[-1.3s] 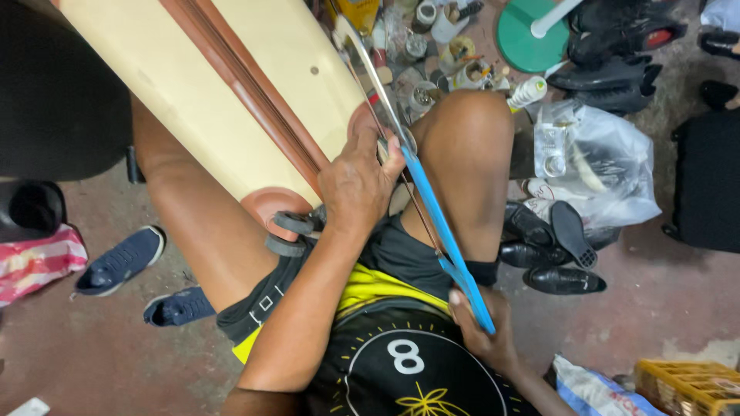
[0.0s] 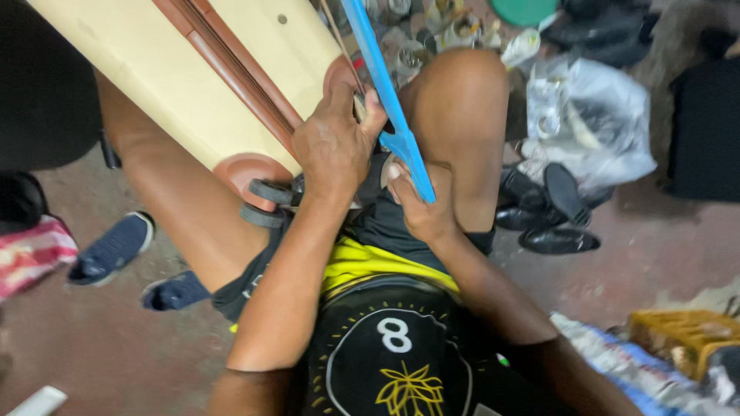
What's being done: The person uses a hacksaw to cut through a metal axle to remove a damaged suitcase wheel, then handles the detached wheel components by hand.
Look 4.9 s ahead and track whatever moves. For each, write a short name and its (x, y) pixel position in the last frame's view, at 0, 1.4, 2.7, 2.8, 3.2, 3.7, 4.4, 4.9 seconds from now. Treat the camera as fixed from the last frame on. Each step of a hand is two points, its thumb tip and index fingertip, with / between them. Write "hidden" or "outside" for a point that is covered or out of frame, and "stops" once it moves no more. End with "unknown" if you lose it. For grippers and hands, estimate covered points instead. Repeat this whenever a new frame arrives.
blue-handled hacksaw: (379, 75) (377, 111) (403, 116) (420, 151) (379, 91) (381, 90) (410, 147) (351, 57)
cream wheeled suitcase with brown trim: (208, 64) (198, 67) (215, 61) (214, 56) (196, 57) (193, 63) (214, 61) (192, 29)
left hand: (377, 112)/(357, 103) (376, 101)/(353, 103) (381, 87)/(354, 87) (377, 88)/(352, 94) (375, 86)/(353, 92) (373, 90)/(349, 93) (376, 98)/(352, 99) (355, 98)/(345, 99)
right hand: (399, 195)/(405, 218) (412, 212)/(412, 229) (435, 241)/(441, 259) (449, 269)/(456, 287) (421, 213)/(420, 219) (419, 214)/(421, 227) (435, 253)/(439, 271) (396, 179)/(401, 196)

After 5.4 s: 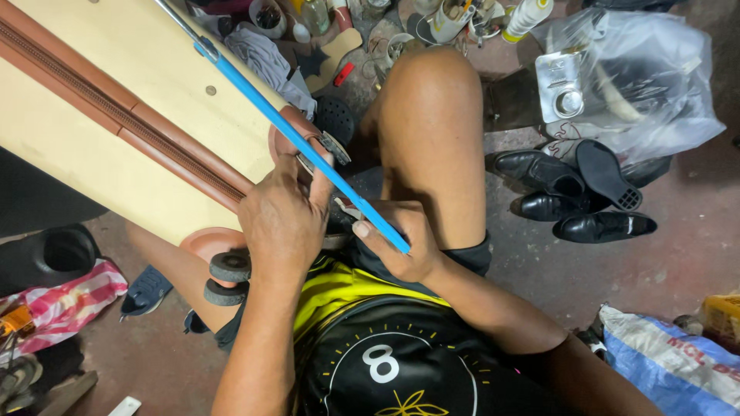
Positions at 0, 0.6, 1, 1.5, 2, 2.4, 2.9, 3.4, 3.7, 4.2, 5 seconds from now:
blue-handled hacksaw: (264, 106) (295, 96) (250, 104) (206, 156) (243, 132) (242, 122) (267, 104) (269, 109) (367, 187) (346, 164) (318, 110)
cream wheeled suitcase with brown trim: (116, 110) (114, 105) (145, 106) (206, 74) (221, 60) (180, 74) (133, 99) (109, 100) (112, 103) (110, 102) (123, 118)
left hand: (330, 159)/(304, 172) (337, 168)/(301, 167) (338, 186)/(296, 157) (339, 197)/(306, 168) (344, 192)/(309, 160) (339, 189)/(308, 158) (349, 184)/(310, 157) (346, 161)/(309, 156) (338, 156)/(308, 153) (336, 156)/(308, 142) (343, 149)/(314, 143)
right hand: (362, 226)/(359, 219) (369, 221)/(376, 237) (367, 228)/(382, 238) (367, 265)/(373, 245) (383, 239)/(382, 231) (381, 233)/(391, 238) (387, 233)/(398, 243) (379, 234)/(389, 242) (449, 297)/(452, 305) (432, 283)/(447, 297) (391, 238)/(395, 251)

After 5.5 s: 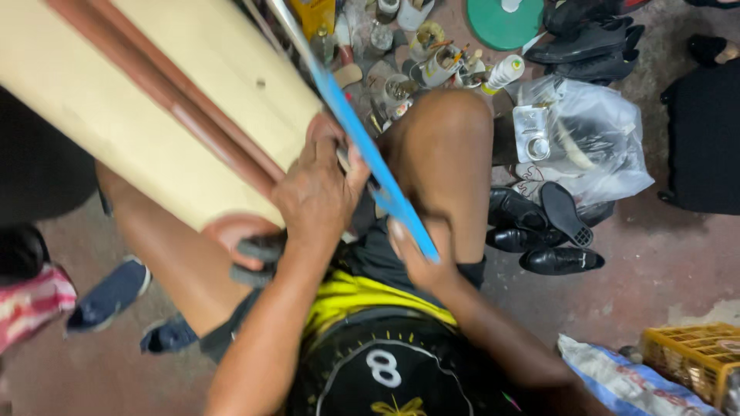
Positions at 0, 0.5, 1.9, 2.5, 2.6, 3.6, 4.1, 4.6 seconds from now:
blue-handled hacksaw: (345, 113) (351, 122) (417, 168) (383, 108) (382, 74) (381, 83) (389, 76) (392, 85)
cream wheeled suitcase with brown trim: (162, 87) (161, 102) (193, 86) (184, 97) (194, 86) (178, 90) stops
left hand: (359, 134)/(334, 137) (358, 135)/(336, 135) (368, 131)/(340, 127) (373, 131)/(347, 128) (372, 131)/(345, 125) (377, 136)/(348, 128) (378, 135)/(354, 134) (378, 131)/(353, 134)
right hand: (396, 228)/(399, 245) (403, 232)/(406, 249) (443, 283)/(439, 283) (414, 232)/(407, 221) (407, 212)/(404, 218) (413, 222)/(407, 220) (414, 228)/(405, 228) (406, 234)/(399, 229)

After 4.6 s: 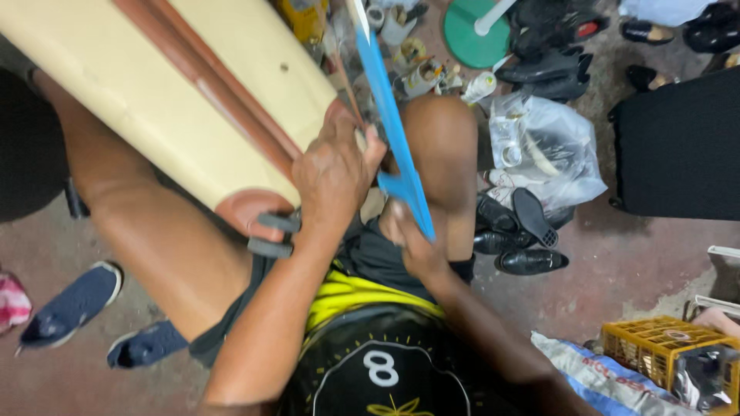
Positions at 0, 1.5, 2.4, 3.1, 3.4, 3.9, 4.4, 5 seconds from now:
blue-handled hacksaw: (384, 98) (389, 96) (365, 83) (442, 198) (437, 223) (441, 237) hidden hidden
cream wheeled suitcase with brown trim: (191, 87) (201, 82) (176, 66) (247, 52) (266, 38) (239, 35) (215, 45) (206, 47)
left hand: (375, 135)/(351, 138) (371, 127)/(342, 118) (366, 135)/(350, 134) (377, 157)/(331, 121) (355, 131)/(338, 120) (364, 145)/(336, 128) (361, 150)/(331, 146) (348, 151)/(325, 155)
right hand: (399, 234)/(391, 230) (404, 221)/(399, 225) (428, 212)/(423, 231) (474, 248)/(478, 261) (449, 247)/(455, 243) (443, 239)/(441, 238) (387, 157)/(398, 154) (364, 135)/(357, 132)

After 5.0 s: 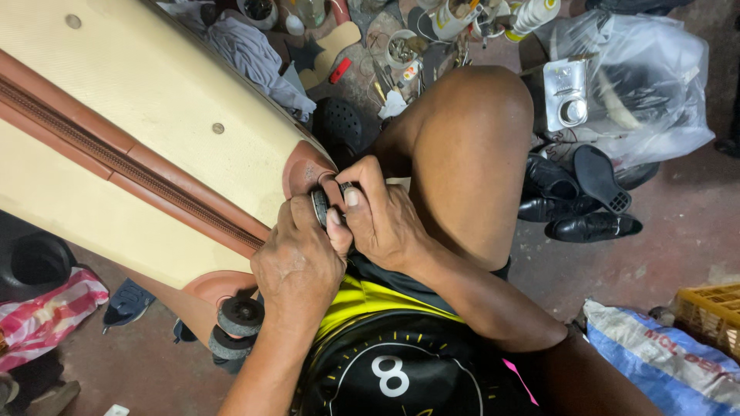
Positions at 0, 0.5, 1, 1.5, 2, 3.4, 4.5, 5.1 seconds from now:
blue-handled hacksaw: hidden (527, 213) (527, 213) (527, 213) (527, 213) (527, 213) (527, 213) (440, 193)
cream wheeled suitcase with brown trim: (133, 144) (140, 144) (169, 142) (199, 149) (218, 137) (150, 149) (261, 190) (245, 171)
left hand: (334, 209)/(309, 213) (336, 234)/(310, 195) (351, 242)/(363, 173) (358, 241)/(363, 183) (364, 232)/(366, 178) (339, 219)/(316, 232) (354, 257)/(326, 223) (353, 244)/(316, 213)
right hand: (349, 192)/(344, 178) (358, 188)/(348, 183) (357, 249)/(371, 180) (358, 255)/(380, 189) (357, 248)/(377, 188) (348, 204)/(353, 195) (554, 188)/(557, 172) (469, 235)/(484, 211)

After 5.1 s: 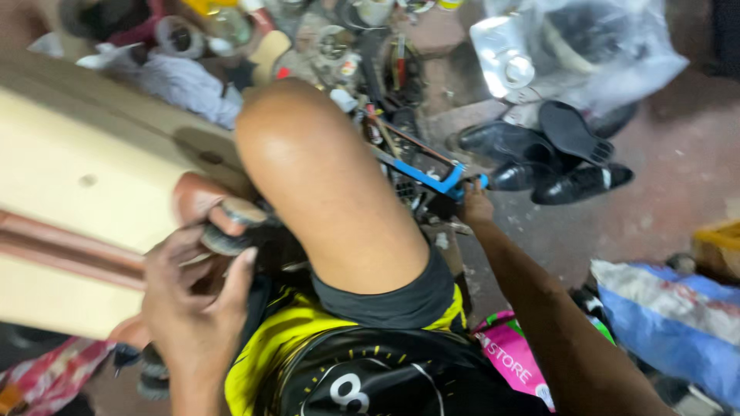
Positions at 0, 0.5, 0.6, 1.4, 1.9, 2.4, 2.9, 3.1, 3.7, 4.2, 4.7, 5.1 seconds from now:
blue-handled hacksaw: (414, 168) (427, 171) (433, 173) (579, 118) (202, 218) (165, 233) (131, 254) (151, 235) (293, 256) (204, 186) (222, 178) (315, 216)
cream wheeled suitcase with brown trim: (92, 214) (34, 225) (33, 223) (30, 219) (31, 213) (41, 207) (46, 201) (51, 208) (14, 230) (16, 224) (11, 230) (19, 200)
left hand: (249, 257)/(197, 235) (252, 250)/(198, 229) (253, 248)/(200, 228) (259, 245)/(207, 227) (255, 246)/(207, 234) (255, 245)/(213, 235) (247, 251)/(200, 236) (228, 247)/(210, 247) (238, 227)/(222, 210) (253, 212)/(248, 225) (241, 198)/(246, 216) (249, 190)/(255, 207)
right hand: (451, 205)/(463, 178) (469, 207)/(472, 183) (474, 214)/(478, 192) (570, 276)/(559, 287) (374, 307)/(389, 311) (349, 301)/(372, 298) (332, 302)/(352, 295) (333, 296)/(352, 293) (399, 336)/(399, 325) (336, 279)/(358, 286) (344, 277)/(359, 284) (385, 305)/(390, 310)

